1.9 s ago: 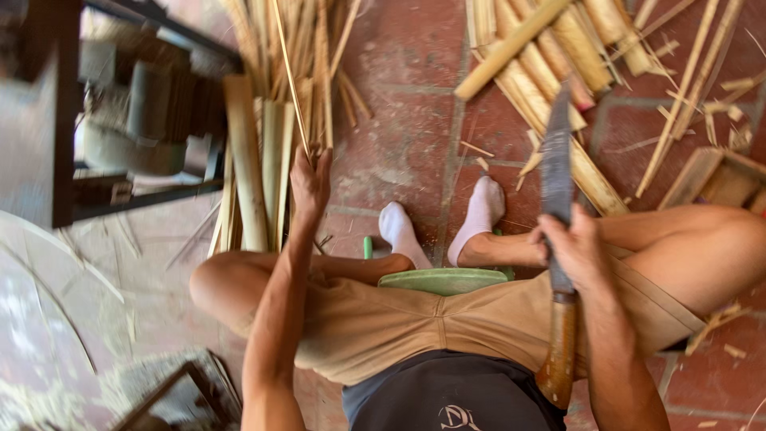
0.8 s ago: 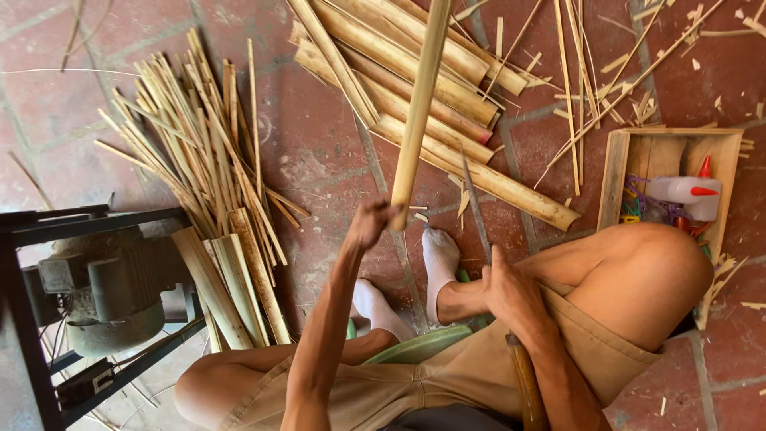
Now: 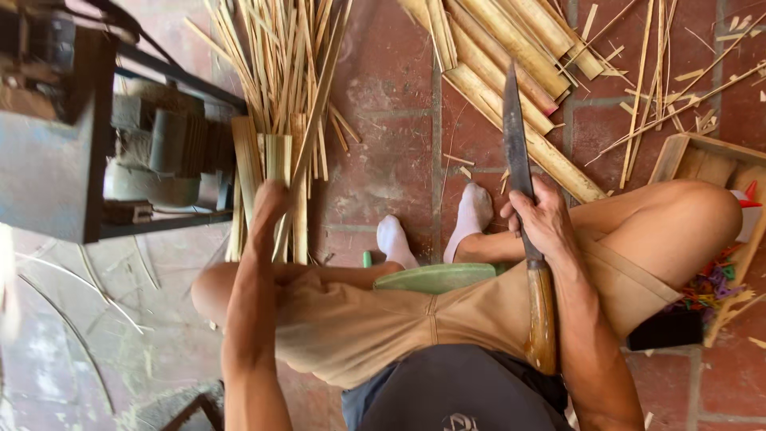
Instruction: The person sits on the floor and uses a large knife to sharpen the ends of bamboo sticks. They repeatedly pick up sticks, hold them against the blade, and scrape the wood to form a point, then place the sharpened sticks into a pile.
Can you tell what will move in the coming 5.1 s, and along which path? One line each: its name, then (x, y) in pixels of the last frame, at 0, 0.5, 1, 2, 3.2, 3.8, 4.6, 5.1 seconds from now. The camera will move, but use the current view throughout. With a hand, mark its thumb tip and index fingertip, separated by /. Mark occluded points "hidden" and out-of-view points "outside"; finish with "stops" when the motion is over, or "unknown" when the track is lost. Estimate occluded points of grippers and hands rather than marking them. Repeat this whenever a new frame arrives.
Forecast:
large knife with wooden handle: (528, 221) (529, 202) (537, 193) (443, 218) (491, 165) (565, 126) (640, 103) (576, 166)
narrow brownish bamboo slat: (315, 114) (301, 182) stops
pale split bamboo slat: (440, 30) (440, 30) outside (303, 262) (449, 121) (456, 117) (335, 111) (355, 156)
left hand: (299, 190)/(299, 195) (411, 113)/(407, 120) (437, 76)/(438, 73) (359, 190)/(352, 179) (432, 180)/(435, 175) (436, 196)/(430, 206) (353, 211)/(366, 203) (370, 237)/(363, 213)
right hand: (509, 197)/(507, 196) (517, 201)/(531, 187) (525, 203)/(542, 185) (441, 245)/(436, 235) (458, 163)/(456, 148) (494, 120)/(514, 108) (607, 75)/(618, 71) (564, 130)/(548, 131)

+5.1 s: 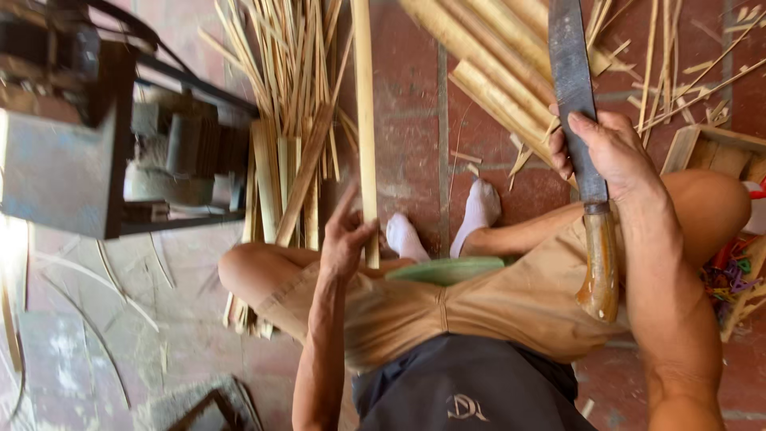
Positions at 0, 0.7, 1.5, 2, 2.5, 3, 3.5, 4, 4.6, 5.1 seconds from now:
large knife with wooden handle: (584, 150) (443, 190) (343, 204) (388, 181) (428, 180) (440, 159) (434, 157) (400, 159) (449, 168) (442, 133)
pale split bamboo slat: (365, 126) (359, 175) (383, 182) (379, 188) (411, 167) (400, 135) (387, 137) (373, 141) (403, 154) (402, 115)
left hand: (373, 219)/(366, 196) (368, 170)/(356, 155) (375, 202)/(370, 190) (393, 173)/(384, 156) (411, 154)/(411, 138) (393, 142)/(387, 114) (388, 150)/(381, 143) (380, 152)/(375, 143) (394, 158)/(391, 146) (399, 136)/(393, 131)
right hand: (574, 113)/(557, 114) (439, 208)/(443, 214) (395, 236)/(388, 179) (400, 206)/(390, 154) (430, 193)/(417, 137) (433, 186)/(424, 156) (416, 160)/(421, 173) (387, 169)/(382, 146) (415, 181)/(409, 118) (427, 129)/(431, 115)

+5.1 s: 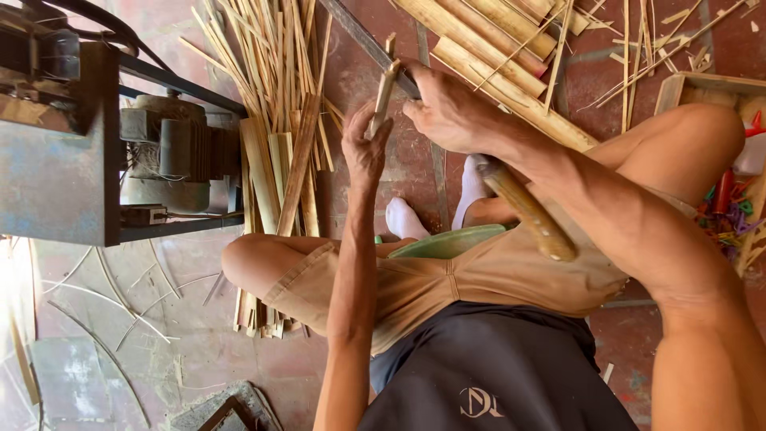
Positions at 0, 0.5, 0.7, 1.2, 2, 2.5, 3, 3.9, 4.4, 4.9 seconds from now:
large knife with wooden handle: (425, 102) (477, 86) (482, 111) (476, 162) (575, 49) (578, 63) (498, 107) (675, 41) (704, 30) (645, 96)
pale split bamboo slat: (384, 93) (406, 67) (419, 83) (408, 54) (476, 96) (487, 102) (455, 74) (309, 81) hidden hidden
long wide curved bamboo slat: (512, 93) (512, 93) (512, 93) (512, 93) (512, 93) (512, 93) (512, 93) (512, 93) (536, 47) outside
left hand: (384, 115)/(377, 111) (408, 147)/(408, 152) (419, 159)/(417, 165) (410, 161)/(407, 156) (399, 210)/(404, 227) (406, 217)/(399, 228) (389, 176)/(387, 178) (360, 89)/(353, 67) (436, 45)/(441, 43) outside
right hand: (410, 99)/(412, 85) (444, 71)/(448, 64) (466, 98)/(468, 75) (460, 141)/(463, 132) outside/(568, 4) (556, 14)/(543, 18) (479, 96)/(481, 92) (683, 21)/(672, 5) (728, 16)/(692, 5) (648, 60)/(636, 59)

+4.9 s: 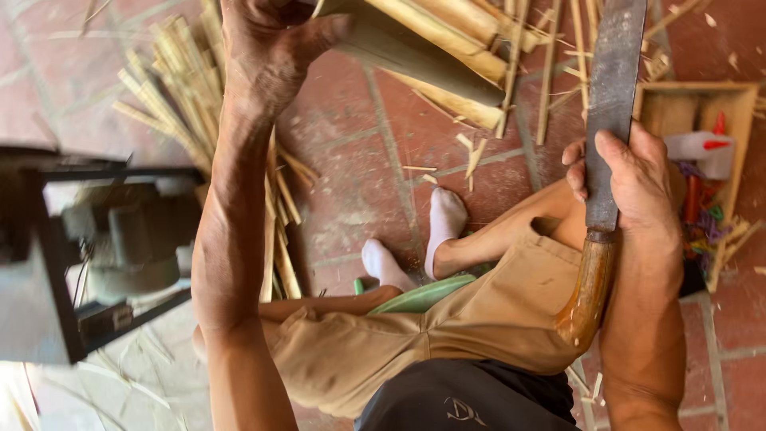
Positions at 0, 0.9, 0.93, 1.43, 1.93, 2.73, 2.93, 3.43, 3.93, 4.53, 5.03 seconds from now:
large knife with wooden handle: (606, 168) (328, 289) (324, 289) (423, 283) (503, 228) (307, 276) (294, 281) (371, 193) (315, 281) (358, 229) (364, 244)
long wide curved bamboo slat: (407, 50) (346, 312) (345, 310) (383, 290) (189, 428) (296, 303) (308, 281) (326, 385) (320, 310) (317, 307) (317, 342)
left hand: (350, 32)/(326, 23) (353, 294)/(349, 284) (353, 295)/(348, 285) (387, 301)/(382, 281) (366, 197)/(368, 180) (329, 278)/(322, 274) (327, 293)/(320, 289) (337, 222)/(339, 222) (332, 277)/(329, 274) (330, 228)/(331, 226) (343, 247)/(338, 244)
right hand: (603, 133)/(592, 128) (383, 303)/(366, 264) (383, 302)/(367, 265) (388, 296)/(371, 272) (405, 179)/(413, 173) (374, 283)/(363, 261) (371, 302)/(360, 280) (390, 223)/(399, 221) (383, 291)/(380, 282) (381, 242)/(386, 239) (386, 262)/(404, 267)

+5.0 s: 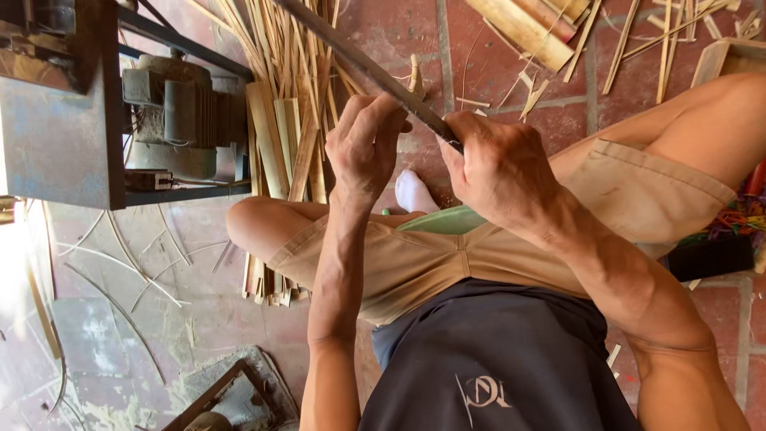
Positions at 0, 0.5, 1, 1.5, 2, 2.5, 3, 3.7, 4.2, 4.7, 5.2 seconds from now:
large knife with wooden handle: (425, 114) (354, 147) (418, 59) (391, 117) (358, 133) (444, 76) (387, 122) (345, 191) (343, 158) (341, 159) (335, 181)
long wide curved bamboo slat: (413, 90) (404, 112) (403, 43) (404, 90) (410, 104) (422, 63) (419, 94) (417, 118) (425, 115) (432, 119) (421, 119)
left hand: (404, 109)/(403, 97) (393, 143)/(397, 127) (392, 77)/(390, 65) (386, 120)/(387, 110) (405, 135)/(399, 116) (411, 97)/(408, 99) (408, 127)/(404, 107) (413, 149)/(413, 135) (426, 154)/(432, 135) (417, 150)/(418, 134) (404, 142)/(405, 125)
right hand: (444, 139)/(461, 150) (450, 173)/(447, 153) (461, 84)/(476, 99) (432, 152)/(443, 151) (431, 158)/(433, 136) (493, 119)/(504, 111) (438, 159)/(446, 149) (459, 191)/(447, 134) (445, 175)/(438, 149) (441, 166)/(444, 141) (445, 179)/(443, 147)

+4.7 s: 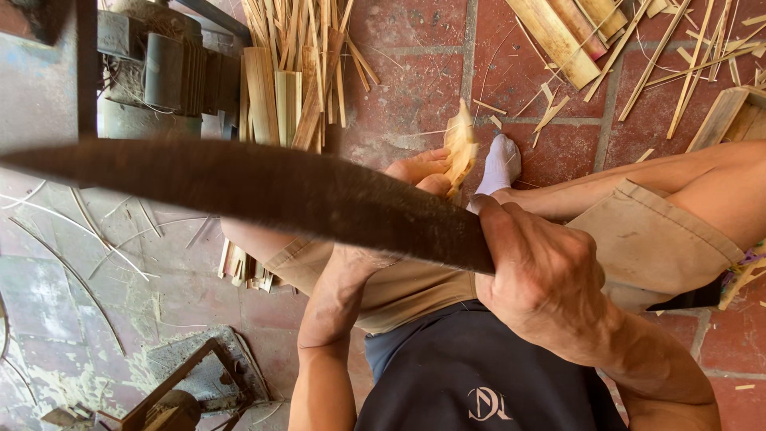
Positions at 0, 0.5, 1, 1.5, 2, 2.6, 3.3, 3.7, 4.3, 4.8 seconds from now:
large knife with wooden handle: (359, 210) (350, 235) (474, 121) (663, 192) (692, 138) (653, 140) (627, 143) (538, 167) (424, 181) (401, 214)
long wide curved bamboo slat: (458, 150) (450, 151) (454, 66) (373, 64) (274, 116) (288, 132) stops
wide tan bamboo slat: (553, 38) (553, 38) (553, 38) (553, 38) (553, 38) outside outside (449, 244) (469, 199) (464, 175)
left hand: (443, 196)/(447, 178) (434, 196)/(437, 175) (438, 113)/(445, 99) (367, 82)/(371, 80) (324, 74)/(313, 81) outside (418, 4)/outside (401, 129)/(404, 109) (441, 197)/(460, 179) (440, 217)/(458, 204)
right hand: (474, 232)/(485, 210) (477, 246)/(482, 215) (495, 154)/(509, 159) (616, 213)/(596, 207) (666, 150)/(648, 148) (628, 151)/(605, 156) (613, 146)/(595, 137) (530, 186)/(553, 187) (505, 230)/(515, 207) (509, 254)/(514, 221)

